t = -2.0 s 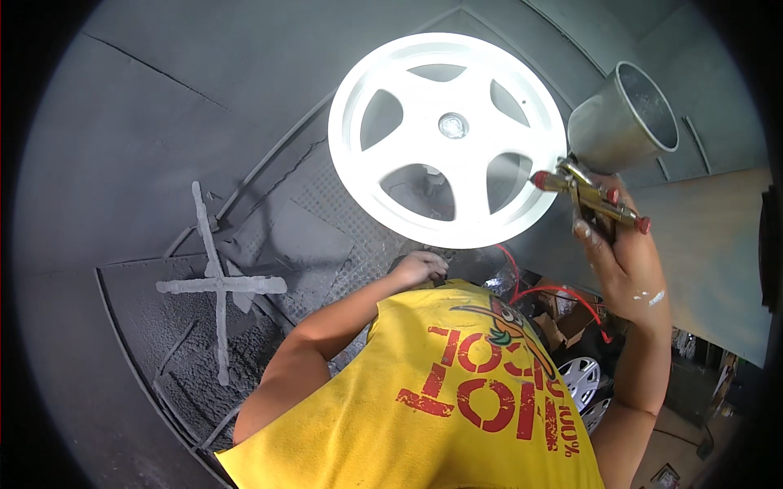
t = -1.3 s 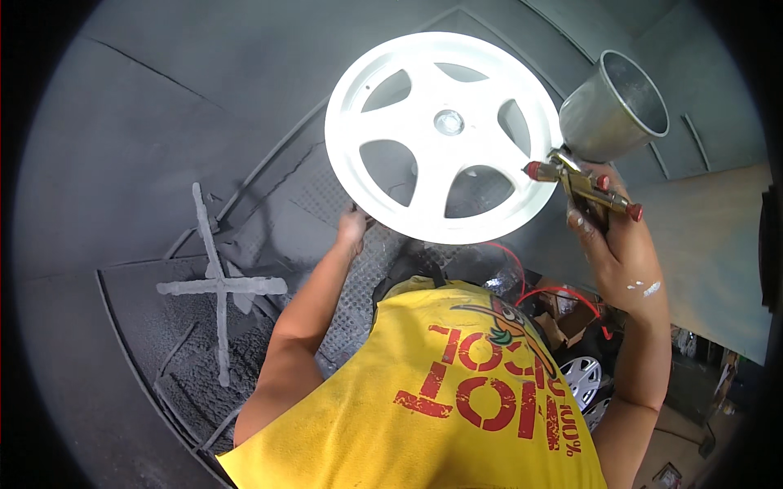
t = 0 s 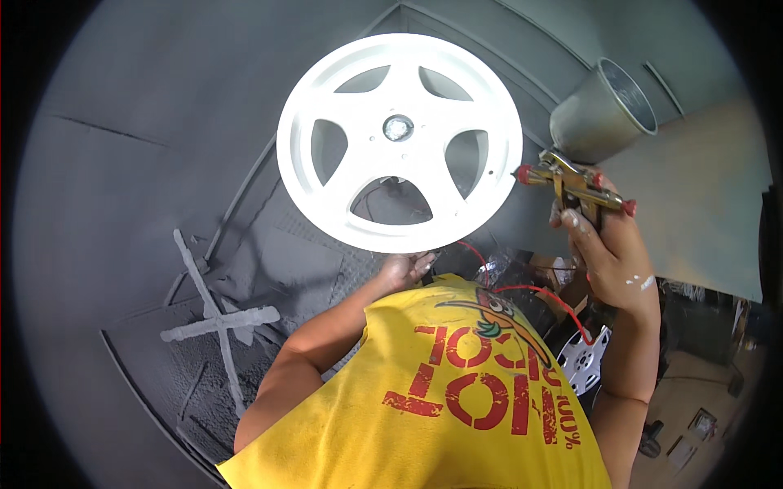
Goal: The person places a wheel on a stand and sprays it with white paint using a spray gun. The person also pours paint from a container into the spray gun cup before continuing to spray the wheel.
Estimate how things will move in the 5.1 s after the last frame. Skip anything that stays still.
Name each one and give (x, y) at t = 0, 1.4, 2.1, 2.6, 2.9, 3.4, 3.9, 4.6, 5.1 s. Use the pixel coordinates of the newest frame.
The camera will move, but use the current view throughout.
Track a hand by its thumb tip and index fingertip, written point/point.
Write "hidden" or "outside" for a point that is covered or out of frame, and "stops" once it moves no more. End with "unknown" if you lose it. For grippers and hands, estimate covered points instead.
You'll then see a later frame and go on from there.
metal spray gun with paint cup: (575, 175) (594, 128) (581, 126) (573, 139) (580, 121) (578, 145) (591, 137) (622, 173) (587, 213)
left hand: (421, 247)/(425, 241) (331, 221)/(336, 217) (357, 231)/(360, 228) (349, 227)/(353, 222) (379, 243)/(383, 236) (321, 213)/(324, 208) (358, 234)/(373, 232) (328, 215)/(336, 208) (352, 232)/(355, 225)
right hand: (571, 217)/(566, 195) (588, 159)/(590, 135) (573, 158)/(574, 134) (570, 176)/(569, 147) (575, 154)/(573, 129) (572, 184)/(572, 158) (584, 165)/(587, 141) (607, 200)/(609, 175) (579, 251)/(579, 223)

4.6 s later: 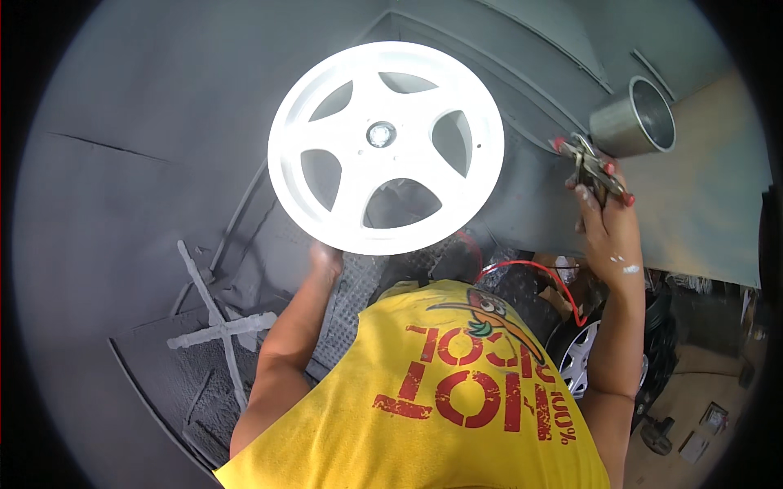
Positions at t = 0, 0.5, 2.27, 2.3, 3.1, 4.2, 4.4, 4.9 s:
metal spray gun with paint cup: (597, 160) (561, 202) (505, 277) (500, 275) (518, 265) (519, 267) (567, 227) (524, 277)
left hand: (323, 224)/(331, 218) (346, 240)/(349, 233) (365, 246)/(369, 240) (370, 247)/(375, 242) (352, 241)/(360, 237) (378, 248)/(385, 245) (366, 245)/(375, 243) (350, 235)/(359, 229)
right hand: (583, 189)/(585, 163) (556, 241)/(554, 213) (504, 313)/(501, 277) (496, 314)/(494, 279) (516, 302)/(513, 267) (513, 307)/(515, 274) (555, 262)/(560, 230) (520, 314)/(520, 283)

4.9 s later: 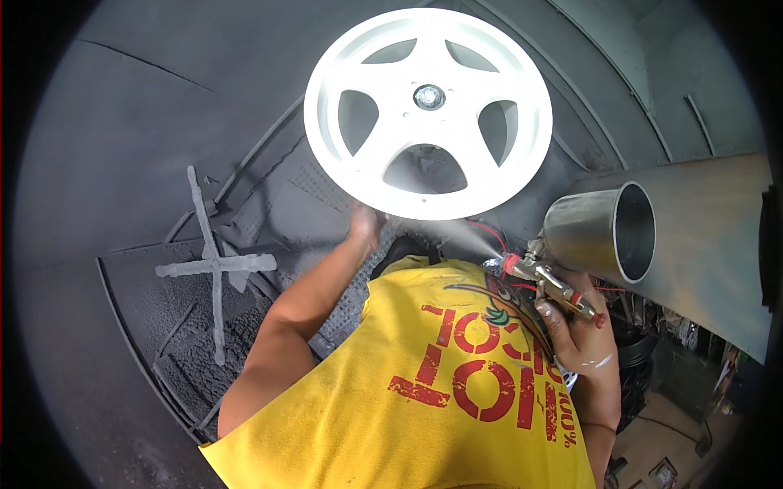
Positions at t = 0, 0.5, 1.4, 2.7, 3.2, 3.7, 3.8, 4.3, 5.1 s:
metal spray gun with paint cup: (555, 269) (641, 160) (611, 142) (627, 123) (622, 131) (602, 127) (602, 115) (599, 104) (591, 73)
left hand: (372, 191)/(382, 188) (343, 167)/(350, 165) (427, 224)/(428, 223) (421, 220)/(426, 219) (429, 217)/(433, 217) (419, 217)/(423, 217) (396, 207)/(400, 210) (323, 143)/(336, 141) (346, 173)/(352, 170)
right hand: (544, 305)/(550, 274) (633, 197)/(636, 164) (608, 180)/(612, 150) (613, 170)/(614, 136) (617, 168)/(613, 144) (605, 165)/(601, 144) (602, 152)/(604, 136) (602, 141)/(605, 121) (587, 103)/(593, 99)

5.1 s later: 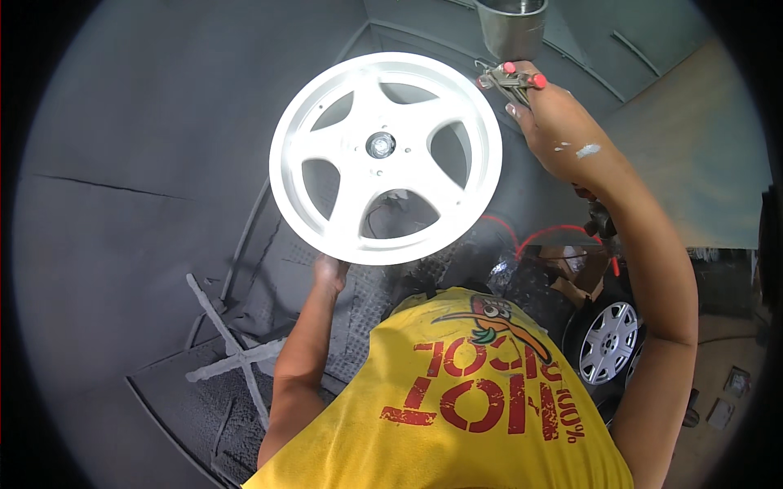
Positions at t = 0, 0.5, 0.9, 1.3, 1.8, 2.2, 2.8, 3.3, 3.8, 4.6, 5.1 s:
white five-spoke wheel: (382, 148) (382, 150) (383, 150) (383, 150) (386, 150) (389, 150) (393, 150) (393, 149) (383, 151) (402, 142) (393, 145)
metal spray gun with paint cup: (511, 73) (584, 195) (565, 269) (560, 188) (424, 10) (533, 31) (425, 1) (536, 38) (600, 157) (569, 251) (410, 198)
left hand: (335, 239)/(339, 235) (311, 227)/(321, 220) (372, 277)/(381, 282) (337, 244)/(342, 242) unknown
right hand: (518, 104)/(522, 96) (568, 211)/(569, 191) (546, 279)/(551, 264) (549, 211)/(550, 185) (430, 38)/(457, 50) (531, 62)/(547, 73) (427, 29)/(449, 41) (537, 67)/(555, 74) (602, 187)/(598, 166) (575, 281)/(562, 252) (427, 236)/(404, 197)

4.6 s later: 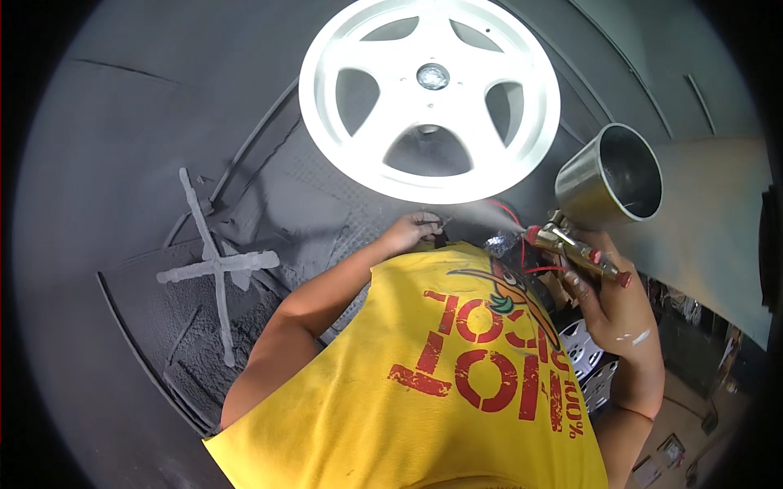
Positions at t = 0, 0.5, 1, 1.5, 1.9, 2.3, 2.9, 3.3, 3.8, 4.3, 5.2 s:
white five-spoke wheel: (432, 81) (423, 81) (419, 88) (408, 91) (404, 83) (391, 74) hidden hidden hidden hidden (404, 84)
metal spray gun with paint cup: (577, 238) (423, 120) (522, 7) (628, 124) (633, 105) (588, 179) (575, 245) (587, 227) (610, 221) (622, 225) (562, 253)
left hand: (436, 226)/(438, 223) (404, 205)/(410, 193) (413, 191)/(421, 191) (348, 145)/(362, 148) (287, 88)/(305, 89) (362, 180)/(392, 188) unknown
right hand: (574, 273)/(571, 237) (431, 166)/(417, 118) (521, 41)/(519, 11) (613, 148)/(619, 131) (619, 128)/(624, 112) (571, 206)/(576, 171) (560, 266)/(568, 243) (575, 247)/(581, 225) (589, 239)/(602, 217) (594, 232)/(608, 213) (527, 255)/(548, 241)

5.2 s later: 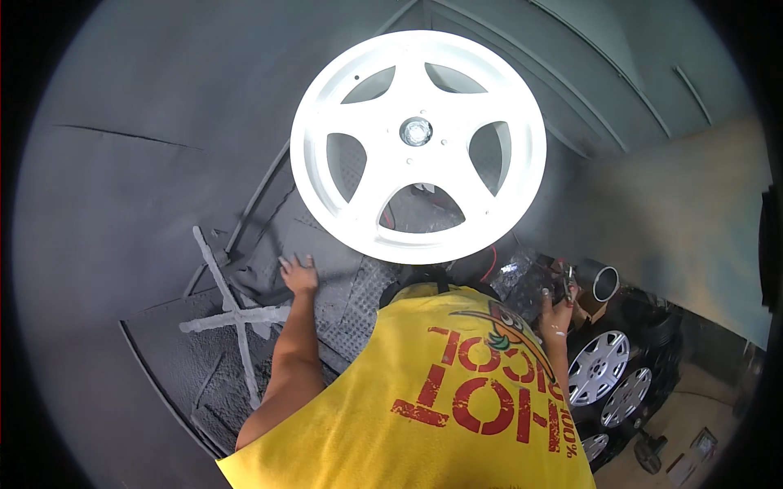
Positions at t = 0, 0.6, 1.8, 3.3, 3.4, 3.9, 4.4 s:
metal spray gun with paint cup: (579, 285) (600, 264) (625, 259) (592, 302) (609, 288) (572, 307) (607, 267)
left hand: (311, 258)/(294, 252) (308, 237)/(298, 233) (354, 231)/(359, 218) (371, 231)/(377, 224) (392, 245)/(395, 232) (394, 264)/(401, 250) (388, 236)/(396, 230)
right hand: (546, 291)/(564, 275) (572, 275)/(588, 254) (612, 304)/(617, 266) (590, 340)/(593, 296) (598, 326)/(606, 285) (572, 344)/(571, 302) (591, 314)/(600, 267)

